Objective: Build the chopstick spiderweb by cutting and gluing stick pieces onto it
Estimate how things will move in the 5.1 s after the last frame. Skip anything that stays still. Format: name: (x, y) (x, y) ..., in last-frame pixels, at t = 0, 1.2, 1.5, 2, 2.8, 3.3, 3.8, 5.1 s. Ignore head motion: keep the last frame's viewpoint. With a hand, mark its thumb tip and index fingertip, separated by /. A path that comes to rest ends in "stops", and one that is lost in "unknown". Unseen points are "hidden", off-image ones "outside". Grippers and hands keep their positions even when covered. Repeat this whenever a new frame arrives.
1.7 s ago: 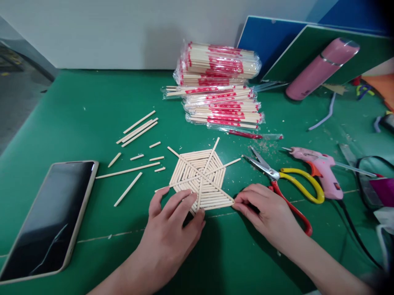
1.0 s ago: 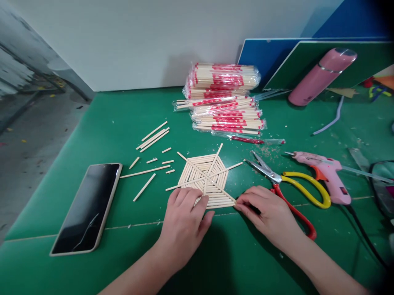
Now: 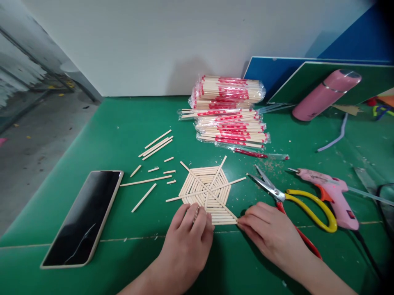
left hand: (210, 226)/(213, 217) (210, 227)/(212, 217) (209, 231)/(212, 216) (205, 233)/(210, 222) (208, 234)/(210, 222) (209, 230)/(210, 219) (197, 237)/(205, 224) (204, 236)/(208, 222)

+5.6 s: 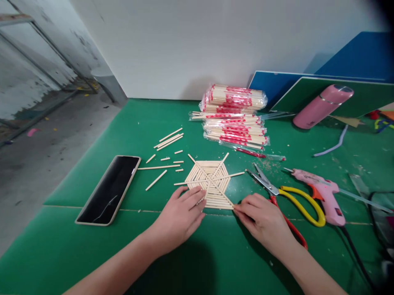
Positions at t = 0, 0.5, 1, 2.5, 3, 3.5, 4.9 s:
left hand: (203, 215)/(209, 207) (198, 208)/(211, 201) (202, 210)/(210, 207) (194, 203)/(201, 200) (207, 213)/(212, 208) stops

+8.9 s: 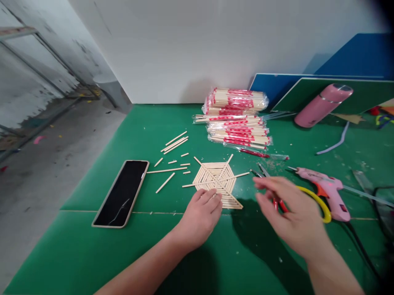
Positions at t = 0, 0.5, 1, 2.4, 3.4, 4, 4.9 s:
left hand: (219, 210)/(223, 205) (219, 209)/(223, 204) (217, 211)/(223, 204) (214, 211)/(219, 205) (201, 209)/(210, 203) (213, 215)/(219, 207) (205, 211)/(212, 199)

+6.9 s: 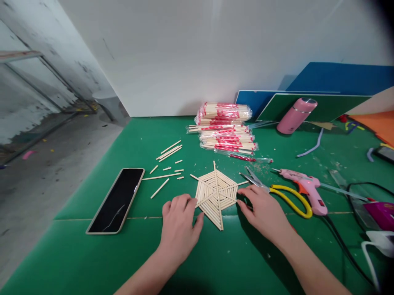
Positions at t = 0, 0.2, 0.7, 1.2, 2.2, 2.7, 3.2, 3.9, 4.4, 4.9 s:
chopstick spiderweb: (217, 193) (216, 194) (206, 206) (211, 200) stops
cut chopstick piece: (160, 188) (160, 188) (160, 188) (160, 188) (160, 188) (160, 188) (160, 187) (168, 194) (210, 224) (207, 222)
left hand: (198, 212)/(198, 204) (193, 207)/(194, 207) (180, 205)/(183, 204) (182, 197)/(185, 194) (186, 236)/(193, 223) (169, 216)/(167, 223) (162, 188)/(157, 193) (166, 197)/(165, 203) (211, 223)/(209, 227) (199, 222)/(199, 224)
right hand: (242, 201)/(238, 194) (239, 205)/(236, 204) (225, 235)/(219, 230) (237, 222)/(236, 214) (258, 202)/(259, 194) (260, 203)/(261, 195) (258, 203)/(258, 195) (259, 203)/(258, 196) (224, 228)/(218, 227) (219, 225)/(217, 228)

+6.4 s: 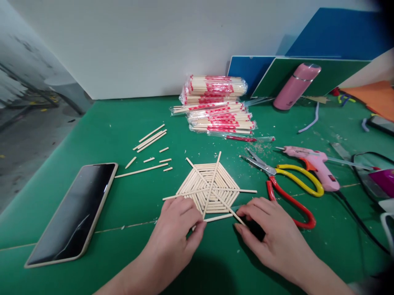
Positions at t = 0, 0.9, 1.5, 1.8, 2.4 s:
left hand: (202, 219)/(201, 230) (201, 215)/(199, 226) (202, 214)/(202, 224) (202, 214)/(202, 225) (202, 214)/(203, 221)
right hand: (241, 224)/(239, 221) (236, 216)/(232, 215) stops

